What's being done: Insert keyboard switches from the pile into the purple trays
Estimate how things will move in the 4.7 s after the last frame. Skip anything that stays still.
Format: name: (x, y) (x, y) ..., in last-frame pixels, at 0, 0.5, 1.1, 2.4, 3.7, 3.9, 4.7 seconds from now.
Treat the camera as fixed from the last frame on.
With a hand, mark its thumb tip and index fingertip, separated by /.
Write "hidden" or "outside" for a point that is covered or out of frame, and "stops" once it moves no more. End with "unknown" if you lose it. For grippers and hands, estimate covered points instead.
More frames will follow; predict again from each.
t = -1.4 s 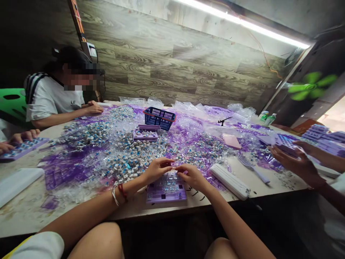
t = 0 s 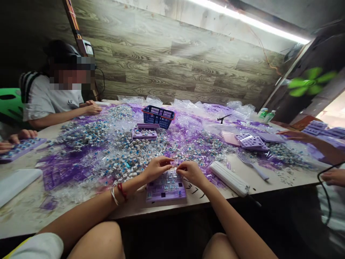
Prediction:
left hand: (173, 166)/(175, 162) (174, 166)/(175, 162) (174, 166)/(176, 162) (175, 168)/(178, 165) (173, 173)/(180, 169) (173, 172)/(179, 170) (174, 173)/(177, 176)

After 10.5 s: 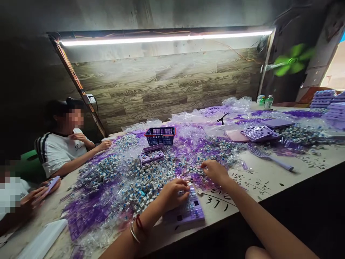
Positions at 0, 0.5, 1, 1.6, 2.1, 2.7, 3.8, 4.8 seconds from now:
left hand: (188, 193)/(191, 192) (188, 192)/(189, 195) (188, 192)/(188, 196) (187, 190)/(191, 190) (187, 190)/(191, 189) (185, 191)/(191, 190) (176, 179)/(180, 175) (174, 177)/(177, 174)
right hand: (206, 168)/(201, 168) (193, 187)/(193, 189) (190, 191)/(195, 189) (208, 169)/(205, 167) (207, 171)/(204, 170) (208, 172)/(202, 172) (206, 172)/(202, 170) (203, 169)/(200, 169)

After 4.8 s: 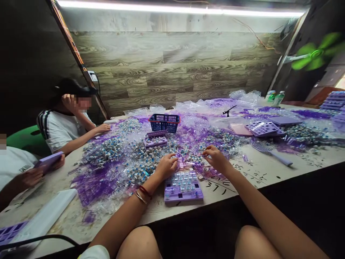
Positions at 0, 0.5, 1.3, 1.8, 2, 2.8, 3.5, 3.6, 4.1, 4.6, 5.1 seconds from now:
right hand: (205, 156)/(202, 156) (202, 175)/(198, 174) (201, 184)/(197, 185) (200, 181)/(196, 183) (202, 179)/(198, 179) (201, 179)/(199, 177) (201, 180)/(199, 179) (201, 180)/(198, 180) (199, 182)/(197, 183) stops

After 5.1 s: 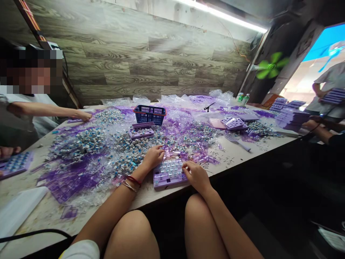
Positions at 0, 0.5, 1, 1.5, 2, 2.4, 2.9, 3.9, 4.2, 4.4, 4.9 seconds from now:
small translucent purple keycap: hidden hidden (189, 163) (182, 150) (184, 155) (182, 156) (181, 159) (182, 155) (182, 157) (181, 157) (183, 160)
left hand: (163, 152)/(165, 153) (163, 152)/(166, 153) (164, 152)/(166, 151) (176, 153)/(182, 154) (179, 153)/(188, 159) (182, 155)/(183, 156) (185, 163)/(181, 157) (181, 156)/(182, 153) (182, 157)/(184, 154) (182, 157)/(184, 155) (184, 162)/(185, 163)
right hand: (185, 168)/(183, 170) (184, 168)/(182, 170) (191, 162)/(189, 165) (187, 152)/(185, 147) (185, 158)/(185, 153) (185, 161)/(183, 155) (184, 163)/(179, 155) (183, 159)/(179, 150) (183, 159)/(180, 152) (183, 160)/(179, 153) (181, 164)/(180, 158)

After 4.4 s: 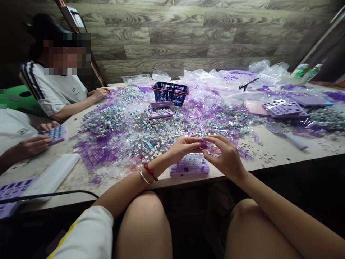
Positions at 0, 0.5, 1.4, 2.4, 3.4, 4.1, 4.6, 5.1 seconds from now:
small translucent purple keycap: (204, 145) (205, 149) (204, 143) (202, 153) (202, 155) stops
left hand: (205, 145)/(207, 142) (207, 151)/(207, 152) (180, 138)/(181, 138) (202, 157)/(200, 153) (201, 157)/(199, 157) stops
right hand: (205, 148)/(202, 139) (202, 152)/(201, 145) (207, 154)/(203, 146) (207, 160)/(206, 160) (207, 160)/(205, 160) (206, 161)/(204, 162) (205, 161)/(203, 165) (205, 160)/(203, 166)

